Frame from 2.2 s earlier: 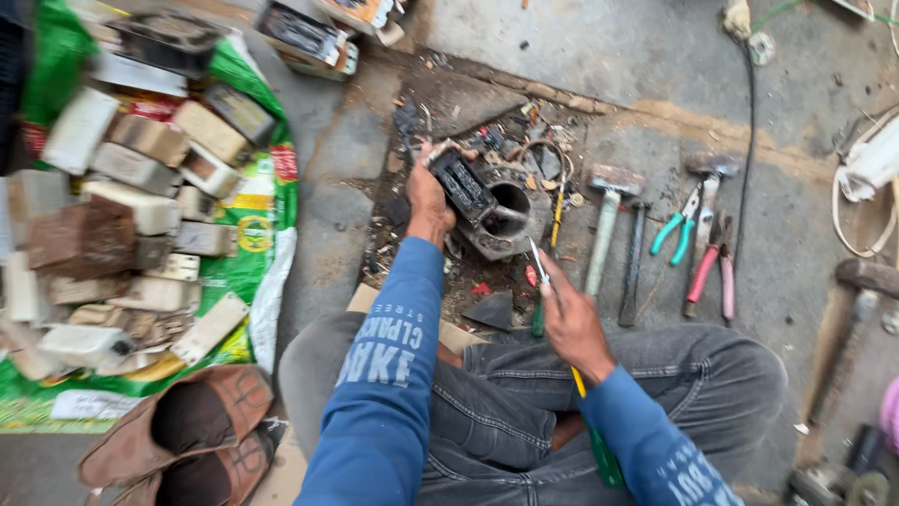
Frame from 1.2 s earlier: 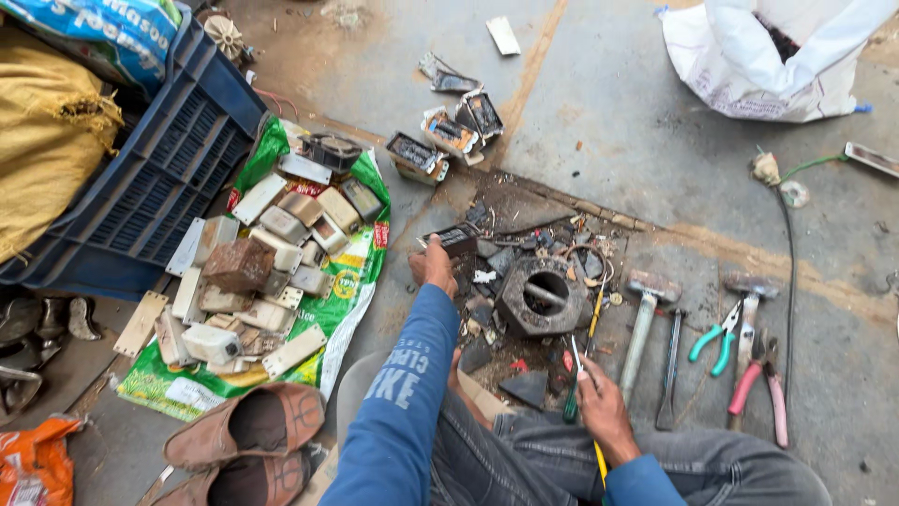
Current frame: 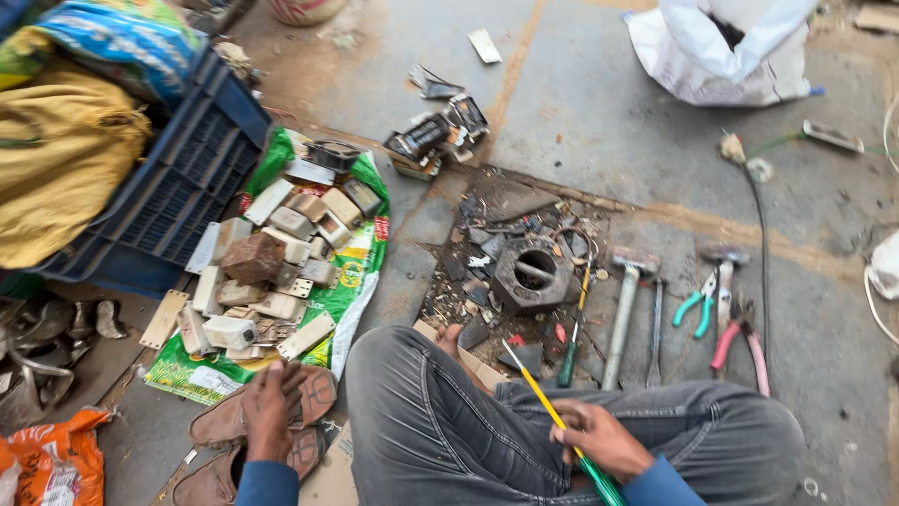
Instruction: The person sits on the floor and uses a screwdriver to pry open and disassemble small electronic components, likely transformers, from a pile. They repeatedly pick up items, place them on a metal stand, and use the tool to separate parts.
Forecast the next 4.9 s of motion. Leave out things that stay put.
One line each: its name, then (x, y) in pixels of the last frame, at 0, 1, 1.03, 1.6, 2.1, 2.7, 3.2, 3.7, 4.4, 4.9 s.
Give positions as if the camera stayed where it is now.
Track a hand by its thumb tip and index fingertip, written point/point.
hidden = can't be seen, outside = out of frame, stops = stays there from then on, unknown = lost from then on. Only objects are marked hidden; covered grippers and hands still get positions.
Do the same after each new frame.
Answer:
long screwdriver with yellow shaft and green handle: (560, 424) (618, 366) (617, 363) (615, 356) (605, 384) (563, 339) (596, 345) (586, 344) (587, 361) (588, 367)
white transformer casing with amber interior: (230, 332) (228, 337) (228, 335) (226, 335) (235, 323) (490, 254) (527, 269) (521, 279) (515, 263) (526, 271)
left hand: (276, 364)/(287, 360) (253, 338)/(227, 327) (250, 335)/(224, 323) (264, 342)/(199, 335) (269, 334)/(200, 308) (503, 283)/(464, 229) (525, 303)/(515, 238) (521, 314)/(521, 245) (507, 244)/(516, 250) (544, 302)/(529, 253)
right hand: (555, 427)/(547, 399) (593, 387)/(580, 377) (590, 384)/(579, 375) (589, 381)/(581, 373) (591, 417)/(580, 404) (552, 356)/(549, 342) (580, 356)/(581, 343) (578, 363)/(576, 352) (588, 371)/(576, 368) (588, 367)/(576, 355)

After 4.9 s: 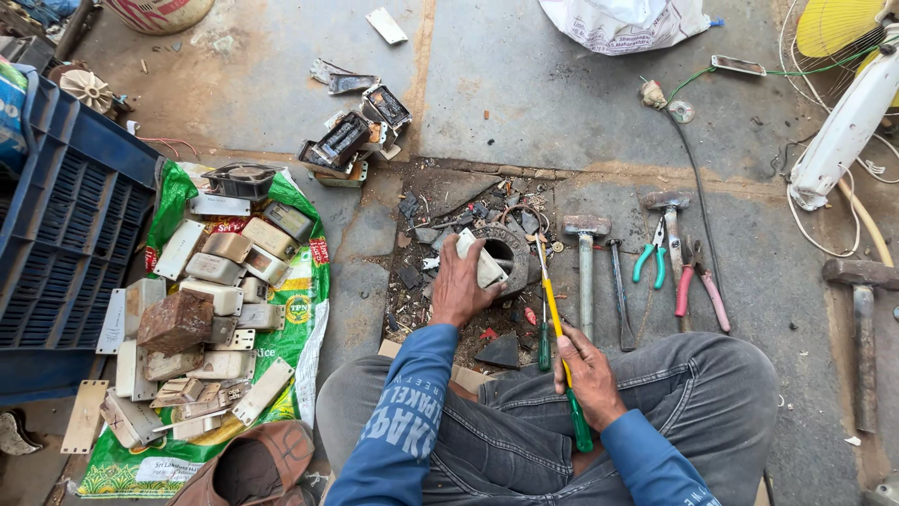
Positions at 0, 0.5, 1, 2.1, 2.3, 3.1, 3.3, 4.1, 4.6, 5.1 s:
long screwdriver with yellow shaft and green handle: (560, 342) (543, 360) (553, 357) (574, 334) (570, 335) (532, 357) (538, 354) (550, 332) (550, 373) (556, 355)
white transformer casing with amber interior: (480, 261) (468, 268) (472, 273) (468, 276) (470, 276) (468, 272) (469, 273) (466, 284) (459, 287) (468, 280)
left hand: (504, 287)/(479, 240) (477, 262)/(439, 236) (465, 247)/(439, 252) (458, 246)/(441, 255) (459, 248)/(443, 257) (465, 237)/(437, 251) (461, 246)/(436, 253) (459, 258)/(430, 248) (430, 251)/(435, 252) (441, 239)/(442, 262)
right hand: (561, 342)/(547, 332) (538, 357)/(530, 325) (550, 359)/(539, 323) (554, 321)/(533, 298) (552, 322)/(534, 298) (521, 348)/(517, 319) (529, 345)/(521, 314) (541, 320)/(531, 295) (534, 357)/(522, 329) (536, 333)/(523, 311)

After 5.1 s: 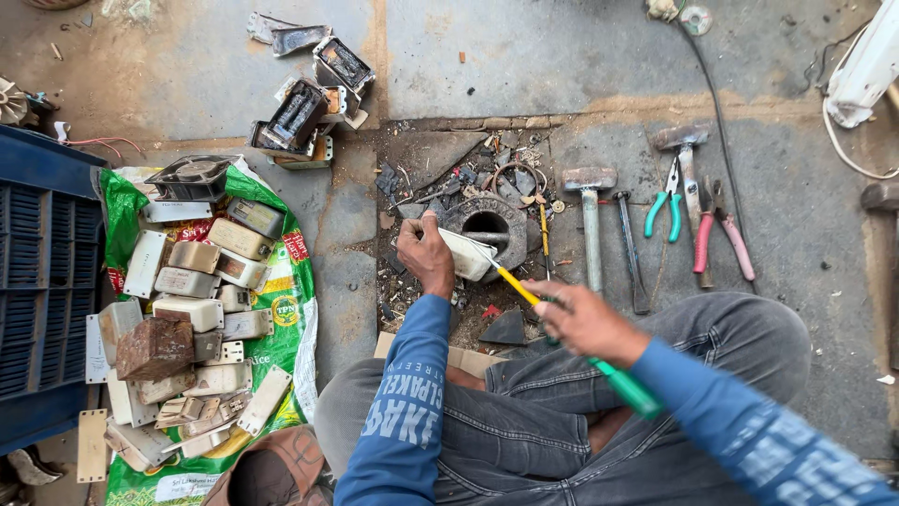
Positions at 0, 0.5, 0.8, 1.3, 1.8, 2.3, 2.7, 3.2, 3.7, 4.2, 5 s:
long screwdriver with yellow shaft and green handle: (565, 329) (533, 357) (545, 345) (548, 331) (586, 321) (584, 321) (578, 328) (577, 322) (587, 329) (606, 315) (605, 319)
white transformer casing with amber interior: (462, 253) (463, 252) (463, 250) (468, 245) (505, 238) (503, 236) (505, 234) (507, 237) stops
left hand: (426, 212)/(431, 236) (424, 209)/(429, 237) (417, 209)/(435, 227) (440, 216)/(441, 213) (519, 249)/(499, 221) (516, 242)/(496, 218) (514, 247)/(497, 218) (512, 252)/(498, 221) (507, 244)/(492, 214) (521, 242)/(508, 223) (513, 239)/(499, 221)
right hand: (540, 308)/(525, 283) (516, 333)/(508, 305) (529, 326)/(519, 297) (531, 313)/(515, 284) (575, 305)/(561, 276) (569, 299)/(553, 273) (563, 301)/(549, 275) (572, 307)/(560, 277) (569, 306)/(554, 278) (584, 290)/(564, 269) (593, 304)/(572, 278)

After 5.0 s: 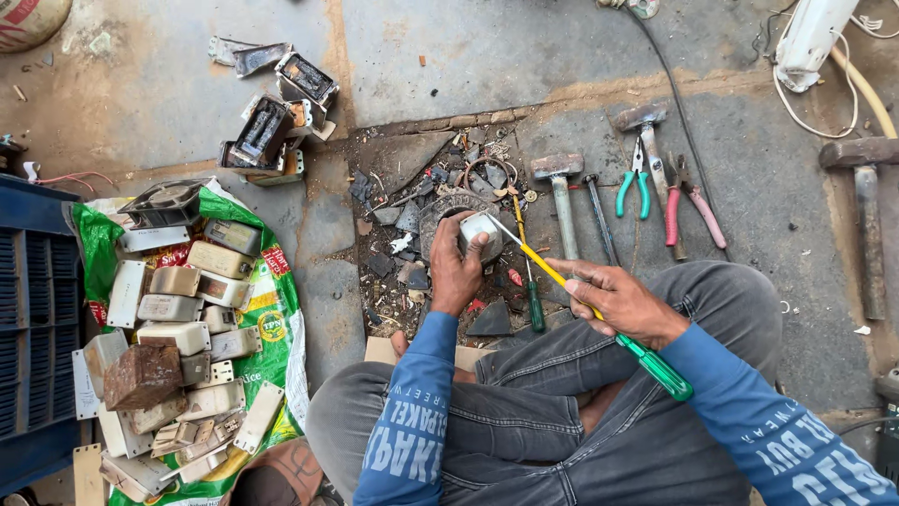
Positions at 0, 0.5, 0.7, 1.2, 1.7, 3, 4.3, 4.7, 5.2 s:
long screwdriver with yellow shaft and green handle: (582, 299) (566, 308) (546, 328) (506, 338) (491, 336) (551, 303) (528, 317) (544, 299) (548, 259)
white transformer casing with amber interior: (479, 235) (477, 233) (476, 233) (468, 231) (468, 227) (455, 243) (446, 246) (418, 244) (359, 267)
left hand: (486, 232)/(471, 216) (484, 228)/(469, 215) (483, 227)/(468, 216) (472, 227)/(460, 217) (471, 223)/(458, 212) (424, 215)/(435, 232) (453, 232)/(417, 192) (413, 226)/(381, 201) (314, 247)/(334, 243)
right hand: (568, 286)/(547, 264) (550, 292)/(534, 267) (531, 302)/(518, 275) (498, 308)/(492, 279) (487, 303)/(487, 276) (536, 290)/(513, 269) (514, 305)/(499, 280) (533, 289)/(532, 263) (516, 261)/(531, 231)

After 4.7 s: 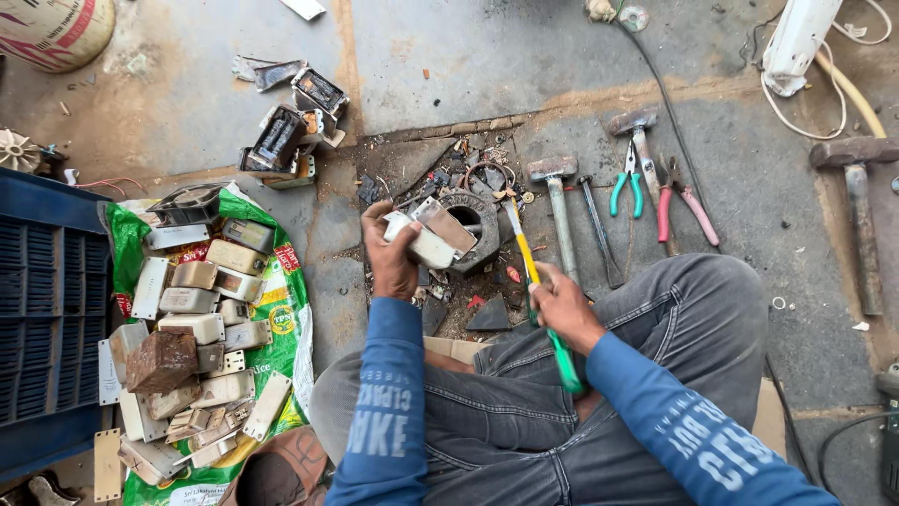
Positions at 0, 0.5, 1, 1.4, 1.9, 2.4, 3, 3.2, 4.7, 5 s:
long screwdriver with yellow shaft and green handle: (539, 292) (544, 256) (508, 247) (508, 247) (508, 247) (508, 247) (508, 247) (508, 247) (566, 283) (511, 313)
white transformer casing with amber interior: (420, 242) (365, 265) (381, 239) (378, 228) (383, 211) (381, 217) (387, 215) (387, 211) (409, 216) (409, 218)
thin rusty metal cover plate: (445, 226) (450, 226) (450, 211) (330, 87) (323, 104) stops
left hand: (415, 224)/(386, 201) (324, 246)/(343, 242) (340, 230)/(363, 222) (341, 222)/(363, 211) (346, 202)/(376, 189) (346, 204)/(377, 195) (350, 200)/(385, 189) (349, 199)/(385, 183) (373, 203)/(404, 193) (372, 201)/(405, 190)
right hand: (532, 287)/(531, 263) (516, 261)/(531, 232) (453, 225)/(458, 210) (393, 81)/(415, 73) (500, 272)/(501, 254) (388, 488)/(354, 483) (459, 459)/(464, 442) (485, 402)/(484, 373) (563, 305)/(562, 280) (542, 371)/(530, 320)

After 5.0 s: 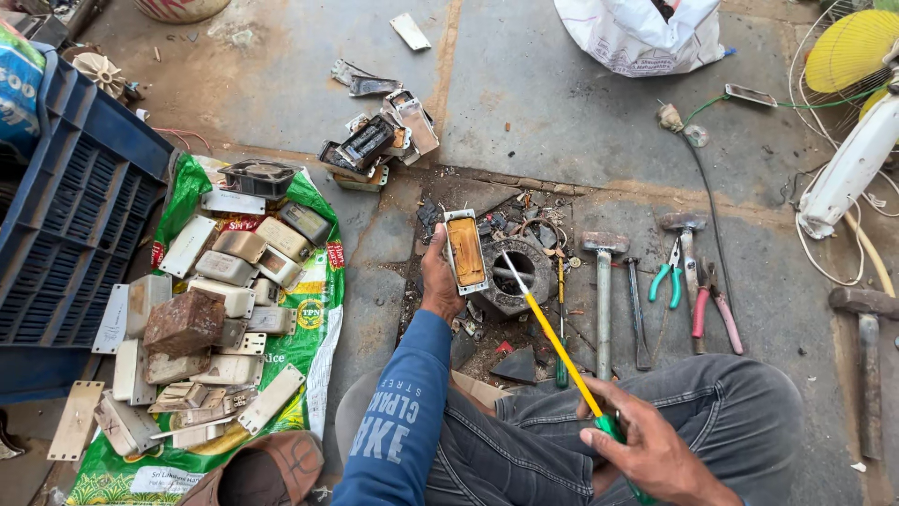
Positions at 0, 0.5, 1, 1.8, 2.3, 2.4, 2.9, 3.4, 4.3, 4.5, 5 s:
long screwdriver with yellow shaft and green handle: (570, 368) (569, 357) (581, 349) (590, 343) (583, 344) (580, 341) (572, 300) (566, 355) (547, 344) (548, 354) (588, 354)
white transformer casing with amber interior: (465, 252) (466, 251) (473, 253) (480, 258) (465, 252) (459, 251) (488, 273) (467, 259) (475, 274) (461, 267) (477, 268)
left hand: (437, 227)/(467, 225) (440, 225)/(470, 227) (448, 223)/(476, 227) (464, 227)/(488, 215) (434, 227)/(463, 224) (426, 228)/(458, 224) (456, 248)/(485, 247) (437, 236)/(466, 236) (441, 249)/(461, 249) (431, 246)/(455, 249) (454, 237)/(474, 241)
right hand: (578, 434)/(572, 380) (613, 420)/(598, 363) (640, 413)/(614, 355) (666, 408)/(625, 350) (644, 408)/(611, 349) (636, 410)/(608, 350) (599, 378)/(593, 331) (624, 436)/(597, 373) (567, 409)/(562, 364) (584, 425)/(572, 374) (642, 425)/(614, 370)

